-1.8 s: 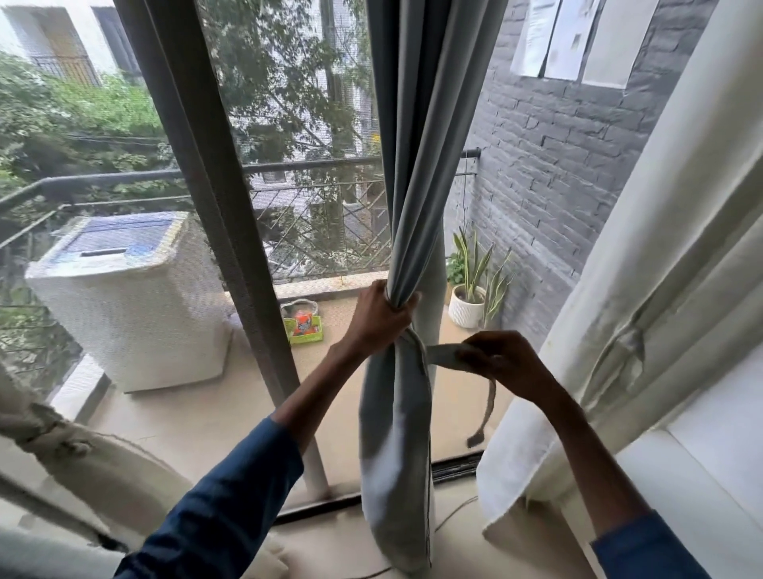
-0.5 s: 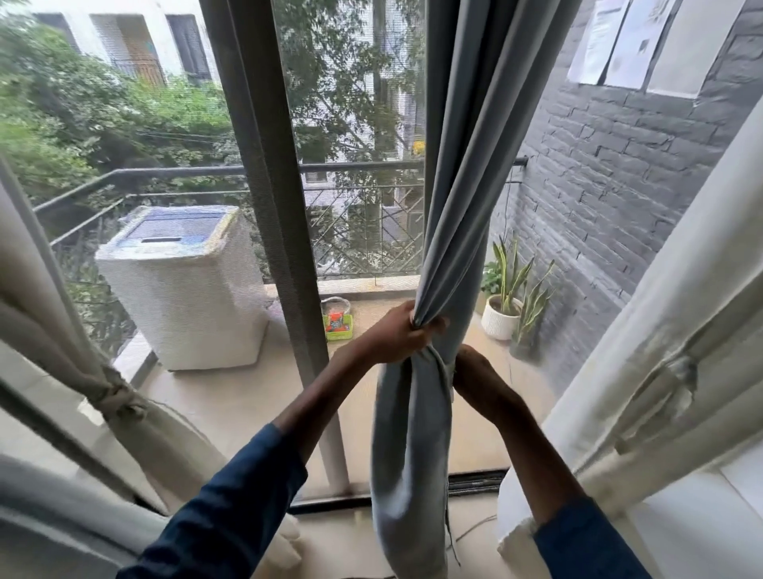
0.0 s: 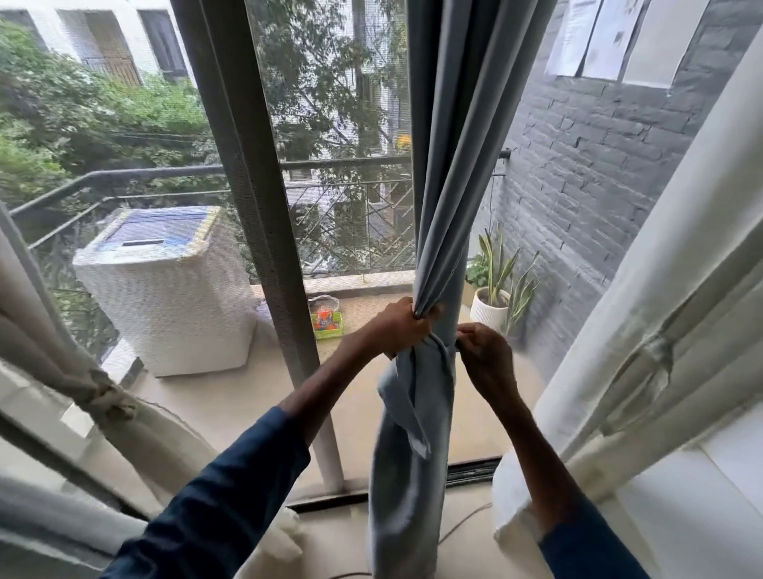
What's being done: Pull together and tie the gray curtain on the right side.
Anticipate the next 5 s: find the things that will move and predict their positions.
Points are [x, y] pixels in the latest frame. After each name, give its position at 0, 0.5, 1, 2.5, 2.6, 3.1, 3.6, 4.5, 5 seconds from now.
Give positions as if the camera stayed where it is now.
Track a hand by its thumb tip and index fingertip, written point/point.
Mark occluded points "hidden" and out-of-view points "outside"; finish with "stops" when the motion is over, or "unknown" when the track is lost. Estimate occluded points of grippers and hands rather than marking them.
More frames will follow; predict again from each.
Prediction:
gray curtain: [439, 281] [430, 272] [423, 268] [432, 297] [434, 298] [429, 304] stops
gray fabric tieback: [434, 349] [421, 364] [438, 369] [441, 369] [443, 370] [452, 366] [443, 391] [423, 393] [419, 398]
left hand: [442, 307]/[427, 320] [436, 298]/[422, 307] [423, 299]/[401, 280] [439, 337]/[442, 341] [441, 340]/[445, 343] [428, 360]/[426, 345] [429, 353]/[426, 342] [432, 353]/[430, 345] [415, 355]/[416, 346]
right hand: [454, 330]/[452, 344] [398, 378]/[413, 382] [437, 362]/[432, 367] [471, 355]/[464, 354] [468, 360]/[463, 362] [475, 331]/[471, 329] [467, 333]/[474, 315] [443, 360]/[421, 340] [434, 381]/[419, 359]

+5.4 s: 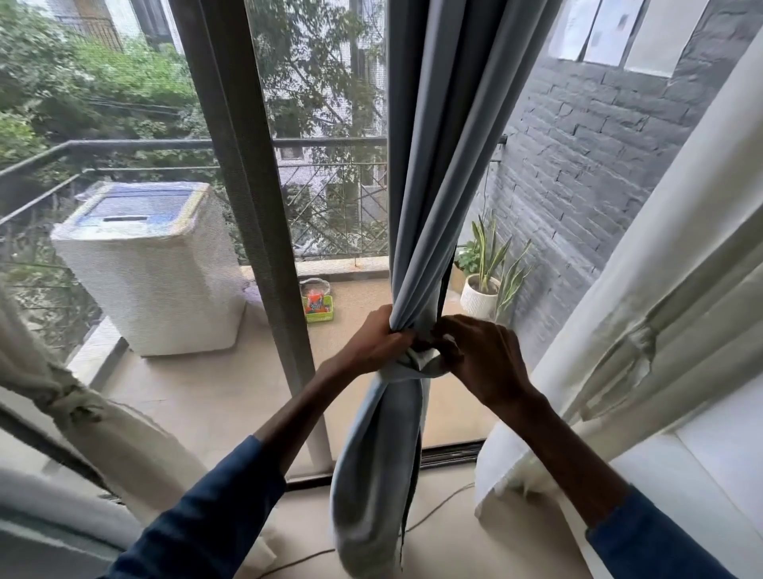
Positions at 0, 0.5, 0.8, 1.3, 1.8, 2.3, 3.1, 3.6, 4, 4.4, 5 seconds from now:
gray curtain: [420, 284] [428, 290] [427, 288] [433, 292] [411, 280] [421, 274] [423, 273] [425, 282] [435, 288] [436, 287] [428, 289]
gray fabric tieback: [415, 368] [417, 379] [418, 377] [417, 386] [406, 363] [416, 353] [419, 354] [419, 365] [425, 354] [436, 362] [438, 359]
left hand: [406, 336]/[408, 336] [416, 348]/[420, 337] [413, 349]/[421, 334] [414, 347]/[420, 337] [404, 333]/[406, 327] [407, 322]/[408, 318] [410, 320]/[406, 320] [414, 332]/[411, 330] [442, 344]/[430, 322] [428, 363]/[421, 322] [406, 349]/[413, 329]
right hand: [438, 346]/[435, 334] [449, 352]/[436, 357] [433, 352]/[423, 333] [445, 372]/[430, 381] [433, 322]/[429, 331] [422, 380]/[418, 366] [422, 359]/[420, 358] [424, 421]/[418, 417] [439, 384]/[430, 382] [453, 372]/[452, 378] [473, 379]/[464, 380]

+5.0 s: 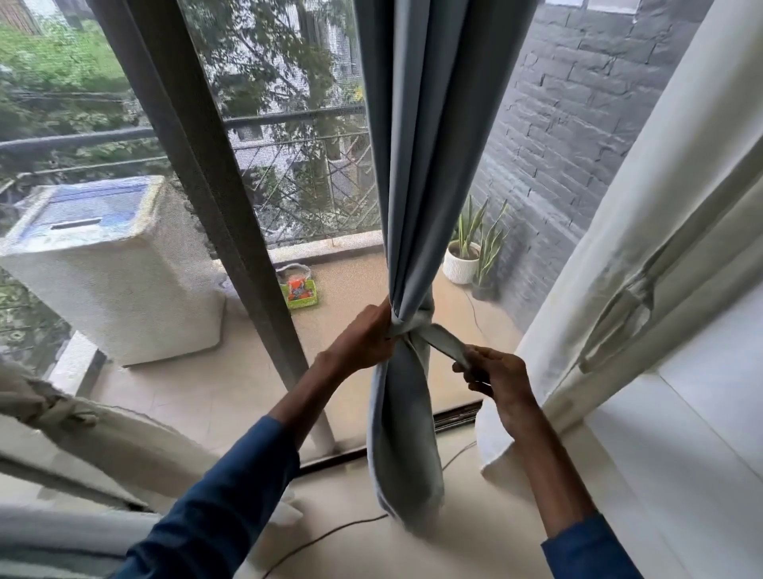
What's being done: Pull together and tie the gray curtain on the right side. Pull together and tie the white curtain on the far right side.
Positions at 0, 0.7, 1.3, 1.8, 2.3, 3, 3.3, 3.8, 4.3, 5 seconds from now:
gray fabric tieback: [429, 334] [416, 321] [416, 321] hidden hidden hidden hidden hidden hidden hidden
sheer white curtain: [656, 227] [656, 227] [656, 227] [656, 227] [656, 227] outside outside outside outside outside
left hand: [396, 329]/[401, 308] [419, 379]/[401, 416] [588, 304]/[583, 307] outside unknown
right hand: [467, 350]/[458, 352] [462, 390]/[460, 385] [633, 318]/[626, 309] outside unknown

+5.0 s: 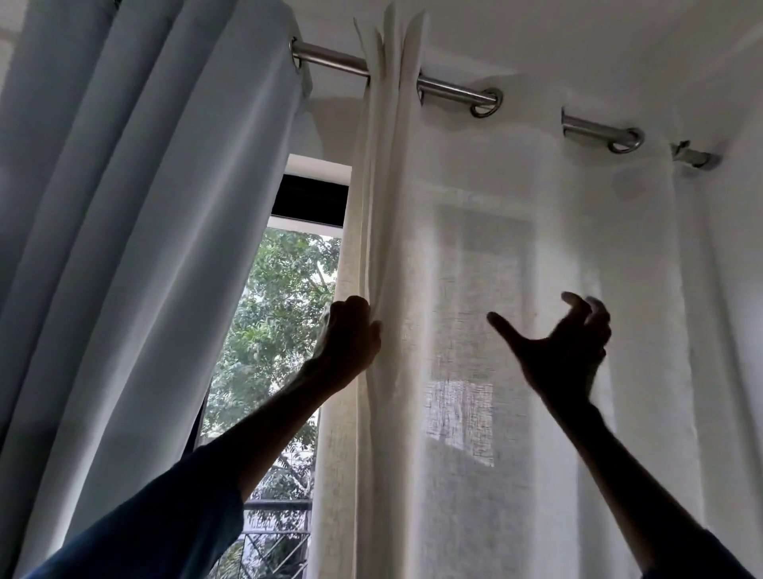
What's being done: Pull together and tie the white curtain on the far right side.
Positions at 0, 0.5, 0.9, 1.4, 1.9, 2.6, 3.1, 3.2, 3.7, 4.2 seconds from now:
sheer white curtain: [465, 310] [441, 321] [437, 339] [466, 336] [465, 347] [471, 349] [446, 351] [443, 350] [396, 355] [440, 344]
left hand: [377, 317]/[363, 320] [364, 322]/[348, 314] [349, 323]/[332, 333] [399, 347]/[387, 348] [405, 351]/[391, 369] [413, 342]/[393, 361] [407, 345]/[387, 378] [405, 347]/[384, 378] [396, 363]/[393, 376] [413, 349]/[393, 370]
right hand: [493, 317]/[559, 306] [457, 315]/[460, 314] [370, 323]/[367, 314] [411, 349]/[412, 340] [410, 363]/[412, 359] [414, 382]/[408, 374] [489, 351]/[516, 347] [492, 350]/[498, 349] [409, 322]/[407, 310] [478, 330]/[506, 314]

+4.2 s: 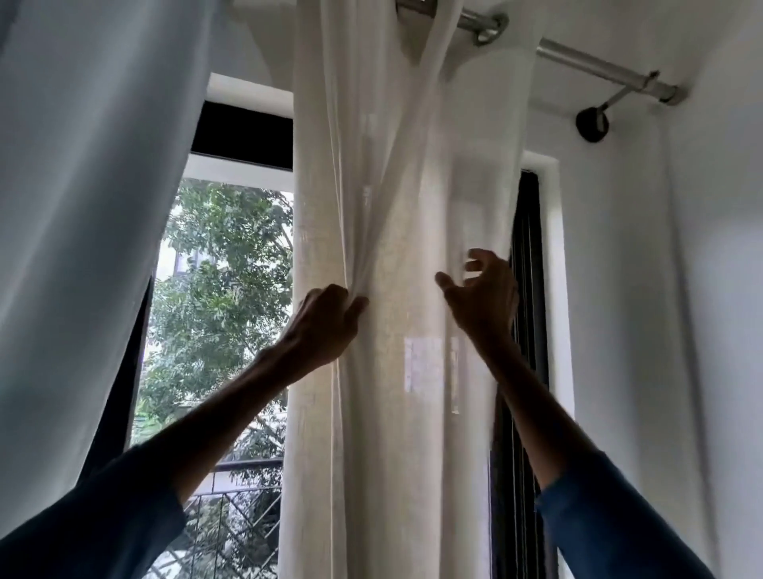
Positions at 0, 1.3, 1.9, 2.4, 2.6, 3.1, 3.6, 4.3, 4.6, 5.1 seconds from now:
sheer white curtain: [399, 293] [311, 252] [356, 362] [333, 512] [339, 516] [336, 549] outside outside outside outside
left hand: [365, 295]/[343, 318] [327, 280]/[300, 302] [331, 358]/[320, 363] [355, 428]/[323, 476] [341, 437]/[310, 471] [324, 450]/[330, 463] outside outside outside outside
right hand: [437, 273]/[467, 256] [308, 168]/[314, 178] [411, 355]/[408, 315] [333, 515]/[331, 476] [369, 475]/[380, 448] [339, 477]/[319, 468] outside outside outside outside

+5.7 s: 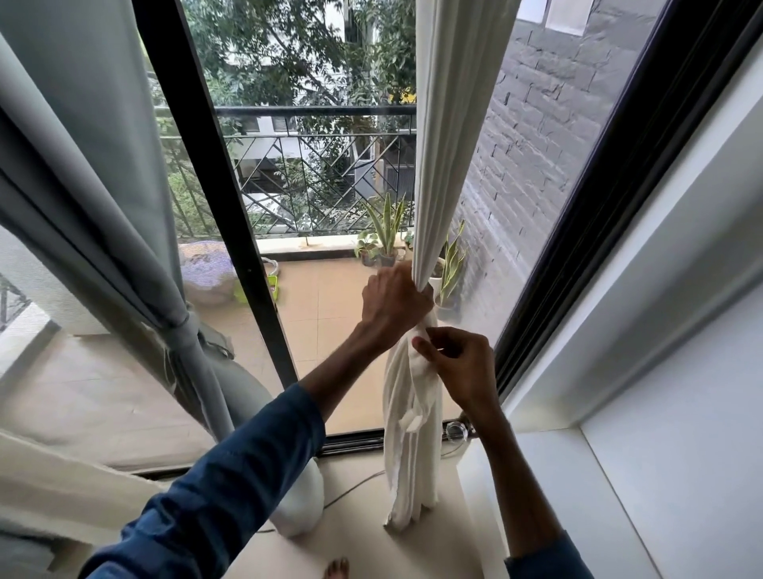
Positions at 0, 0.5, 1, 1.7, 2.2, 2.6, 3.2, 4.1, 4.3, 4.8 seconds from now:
sheer white curtain: [433, 233] [427, 245] [425, 247] [424, 244] [409, 242] [410, 242] [412, 242] [387, 245] [395, 249] [394, 253]
white fabric tieback: [417, 364] [445, 330] [419, 337] [410, 344] [388, 367] [392, 370] [416, 334] [413, 338] [420, 343] [399, 350]
left hand: [424, 283]/[414, 278] [438, 303]/[425, 306] [425, 311]/[420, 316] [427, 305]/[401, 315] [393, 300]/[387, 301] [398, 293]/[393, 290] [410, 284]/[400, 293] [408, 303]/[403, 298] [417, 323]/[410, 310] [410, 332]/[416, 323]
right hand: [416, 339]/[421, 336] [460, 319]/[459, 312] [424, 321]/[425, 332] [431, 339]/[418, 323] [362, 360]/[393, 329] [405, 335]/[404, 334] [411, 322]/[419, 317] [439, 339]/[431, 338] [450, 335]/[443, 334] [405, 326]/[393, 302]

